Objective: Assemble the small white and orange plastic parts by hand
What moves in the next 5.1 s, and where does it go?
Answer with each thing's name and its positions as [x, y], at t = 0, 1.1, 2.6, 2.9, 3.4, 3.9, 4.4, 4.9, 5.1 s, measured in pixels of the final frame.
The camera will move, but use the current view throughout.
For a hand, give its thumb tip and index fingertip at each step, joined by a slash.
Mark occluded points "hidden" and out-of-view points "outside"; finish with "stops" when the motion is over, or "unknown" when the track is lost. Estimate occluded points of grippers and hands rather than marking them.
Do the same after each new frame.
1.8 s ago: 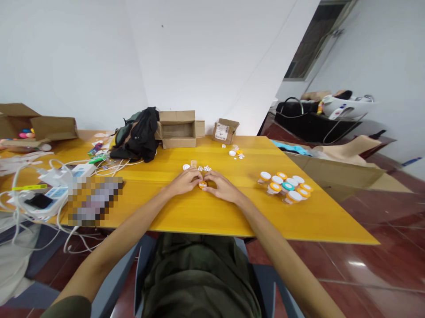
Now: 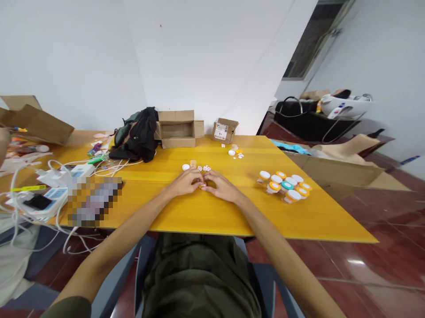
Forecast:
white round plastic cap: [185, 167] [185, 167] [185, 167] [185, 167] [185, 167] [185, 167] [186, 167] [188, 167] [196, 171]
left hand: [201, 183]/[202, 187] [202, 184]/[203, 187] [202, 187]/[203, 184] [201, 186]/[201, 182] [200, 186]/[201, 182] [192, 172]/[195, 169] [184, 170]/[188, 162] [189, 170]/[191, 167] [197, 173]/[198, 169]
right hand: [201, 188]/[201, 187] [204, 175]/[204, 182] [210, 176]/[205, 173] [211, 176]/[205, 174] [212, 176]/[207, 176] [211, 176]/[206, 176] [211, 175]/[207, 176] [207, 176]/[202, 176] [209, 176]/[203, 175]

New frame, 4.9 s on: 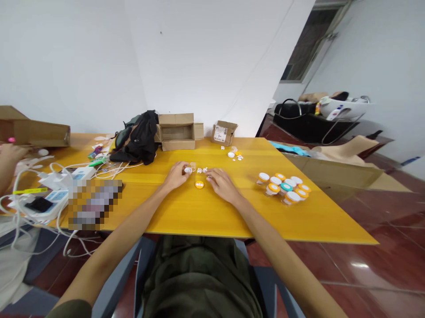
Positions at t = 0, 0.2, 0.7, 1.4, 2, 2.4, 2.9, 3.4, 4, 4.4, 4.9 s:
white round plastic cap: [188, 170] [196, 173] [200, 181] [200, 182] [200, 181] [200, 182] [204, 178] stops
left hand: [189, 172]/[191, 169] [197, 175]/[198, 171] [202, 184]/[203, 179] [202, 186]/[201, 181] [204, 186]/[200, 181] [205, 184]/[200, 181] [202, 191]/[202, 180] stops

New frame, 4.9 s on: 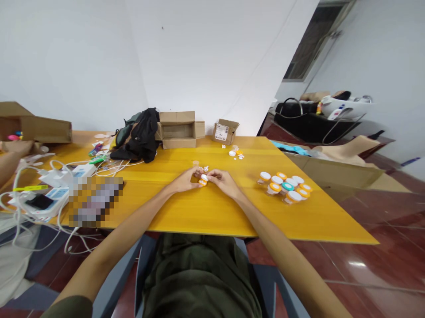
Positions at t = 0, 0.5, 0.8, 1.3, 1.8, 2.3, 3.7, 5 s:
right hand: [204, 177]/[205, 180] [204, 180]/[202, 184] [203, 182]/[200, 185] [203, 182]/[200, 186] [203, 183]/[199, 186] [205, 181]/[201, 184] [204, 177]/[204, 181] [206, 174]/[202, 174]

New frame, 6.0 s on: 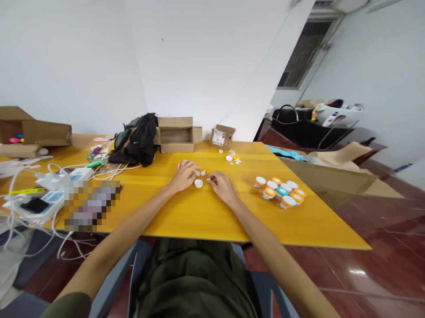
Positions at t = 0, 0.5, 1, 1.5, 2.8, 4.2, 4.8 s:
left hand: [196, 173]/[202, 174] [203, 176]/[206, 180] [201, 174]/[202, 178] [207, 169]/[205, 174] [201, 177]/[208, 172] stops
right hand: [208, 181]/[207, 181] [209, 177]/[208, 177] [209, 174]/[209, 175] [209, 173]/[209, 173] [206, 174]/[204, 172] [205, 176]/[203, 174] [205, 176]/[203, 176]

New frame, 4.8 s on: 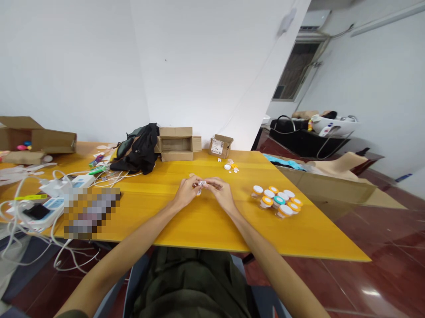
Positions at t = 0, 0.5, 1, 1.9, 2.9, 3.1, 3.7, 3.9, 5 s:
left hand: [202, 186]/[204, 183] [203, 186]/[205, 184] [203, 187]/[205, 186] [201, 186]/[204, 185] [203, 186]/[205, 186] [204, 186]/[206, 186] [198, 185]/[203, 180] [191, 183]/[200, 181] [202, 185]/[206, 188]

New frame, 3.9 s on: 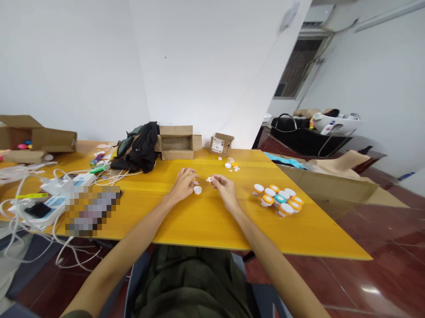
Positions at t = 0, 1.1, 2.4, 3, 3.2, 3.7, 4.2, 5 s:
left hand: [192, 182]/[201, 180] [202, 183]/[206, 187] [203, 182]/[206, 181] [202, 182]/[206, 182] [202, 182]/[205, 182] [206, 184]/[202, 182] [209, 183]/[203, 184] [207, 181]/[203, 182]
right hand: [210, 178]/[209, 178] [208, 180]/[208, 180] [204, 184]/[203, 179] stops

